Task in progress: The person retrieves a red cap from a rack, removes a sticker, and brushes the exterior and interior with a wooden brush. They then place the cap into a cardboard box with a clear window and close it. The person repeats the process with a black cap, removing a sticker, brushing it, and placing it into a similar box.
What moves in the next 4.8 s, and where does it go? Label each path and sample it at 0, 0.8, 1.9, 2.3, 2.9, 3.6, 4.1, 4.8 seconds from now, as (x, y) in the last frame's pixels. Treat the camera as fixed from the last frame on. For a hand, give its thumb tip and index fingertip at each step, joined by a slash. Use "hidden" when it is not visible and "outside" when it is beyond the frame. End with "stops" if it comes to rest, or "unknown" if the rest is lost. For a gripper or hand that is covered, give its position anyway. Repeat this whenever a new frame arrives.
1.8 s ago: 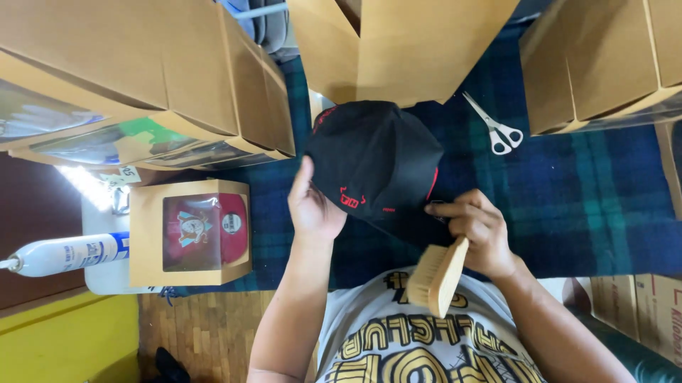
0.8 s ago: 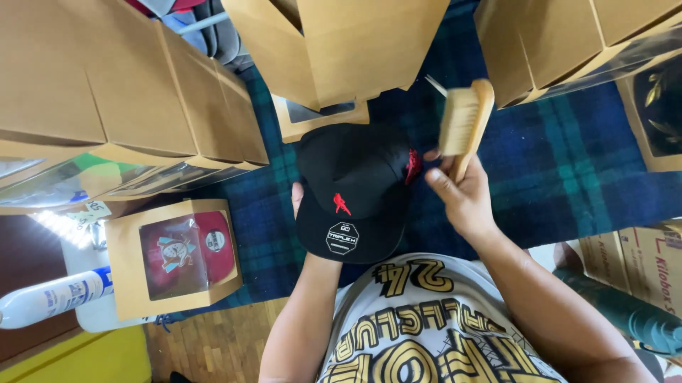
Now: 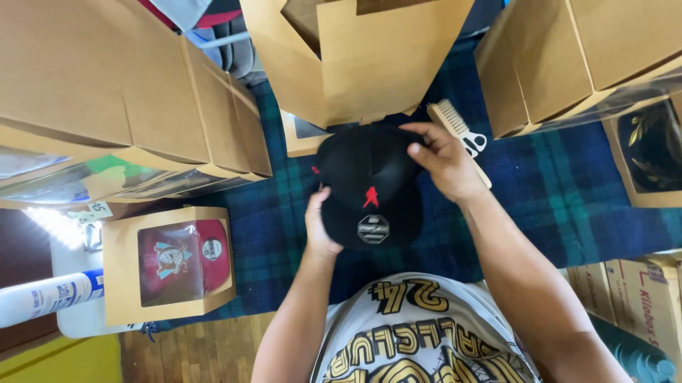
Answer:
black cap with red embroidery: (370, 183) (370, 187) (379, 170) (372, 108) (389, 95) stops
cardboard box with clear window: (352, 66) (345, 96) (309, 220) (302, 207) (279, 149) (391, 145) (337, 193) (378, 224)
left hand: (325, 190)/(335, 173) (330, 171)/(234, 128) (320, 321)/(313, 311) (330, 297)/(320, 293) (394, 185)/(389, 204) (317, 276)/(195, 185) (378, 304)/(268, 260) (405, 329)/(359, 310)
right hand: (406, 149)/(400, 125) (380, 124)/(393, 132) (365, 172)/(369, 130) (377, 112)/(369, 79) (372, 266)/(413, 152) (449, 222)/(437, 167) (406, 196)/(395, 127) (454, 163)/(392, 115)

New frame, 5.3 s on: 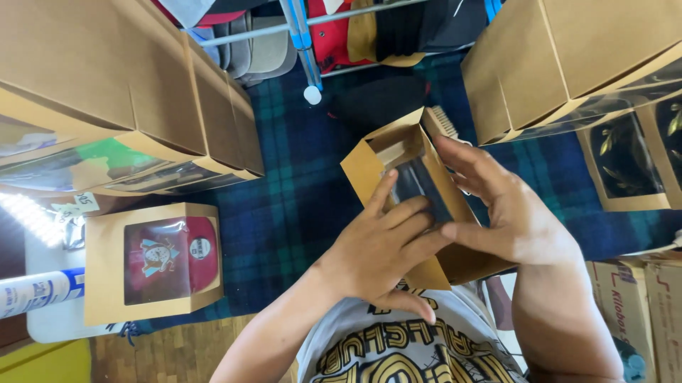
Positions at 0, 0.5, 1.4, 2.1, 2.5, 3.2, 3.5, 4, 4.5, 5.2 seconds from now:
cardboard box with clear window: (421, 200) (433, 193) (437, 183) (438, 183) (429, 184) (426, 184) (413, 185) (416, 193) (360, 209) (351, 213)
left hand: (434, 313)/(447, 232) (447, 241)/(435, 206) (407, 218)/(411, 213) (398, 157)/(401, 122) (419, 181)/(415, 147) (395, 167)/(433, 136) (393, 170)/(404, 136) (409, 198)/(398, 146) (361, 207)/(373, 157) (350, 213)/(344, 159)
right hand: (445, 227)/(442, 140) (494, 205)/(464, 218) (434, 217)/(460, 194) (420, 222)/(426, 200) (417, 223)/(423, 203) (408, 231)/(412, 209) (399, 235)/(401, 214) (436, 248)/(454, 230) (404, 199)/(389, 167) (358, 191)/(364, 173)

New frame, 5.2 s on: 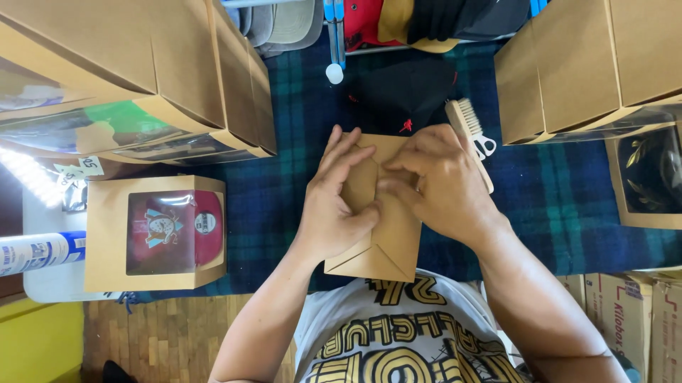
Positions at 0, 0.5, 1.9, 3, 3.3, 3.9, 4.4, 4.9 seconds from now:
black cap with red embroidery: (403, 98) (403, 98) (403, 98) (403, 98) (403, 98) (403, 98) (403, 98) (431, 93)
cardboard box with clear window: (375, 207) (377, 208) (387, 209) (354, 151) (423, 158) (370, 189) (371, 212) (340, 181)
left hand: (373, 207)/(374, 150) (373, 207)/(368, 146) (325, 186)/(318, 153) (315, 240)/(279, 160) (328, 160)/(339, 127) (320, 110)/(368, 121) (331, 218)/(325, 180) (285, 222)/(290, 163)
right hand: (384, 185)/(393, 166) (387, 185)/(385, 177) (445, 175)/(435, 138) (429, 216)/(440, 184) (472, 148)/(461, 133) (410, 224)/(456, 179) (421, 258)/(433, 228) (410, 162)/(414, 139)

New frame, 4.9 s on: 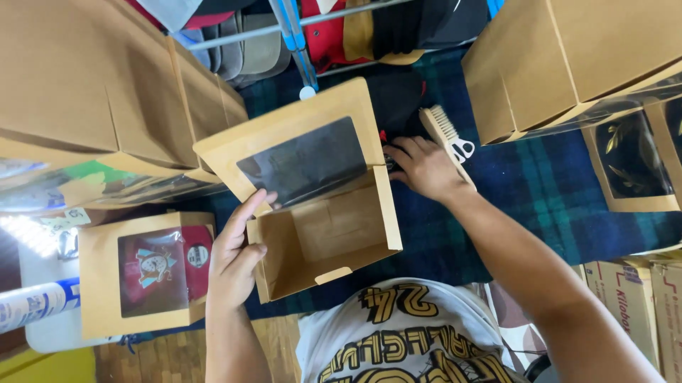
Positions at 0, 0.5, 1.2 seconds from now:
black cap with red embroidery: (394, 106) (380, 80) (341, 202)
cardboard box with clear window: (314, 202) (305, 194) (364, 136)
left hand: (265, 249)/(262, 191) (259, 247)/(255, 188) (310, 182)/(311, 142)
right hand: (389, 173)/(389, 150) (427, 102)/(416, 96) (458, 205)/(453, 194)

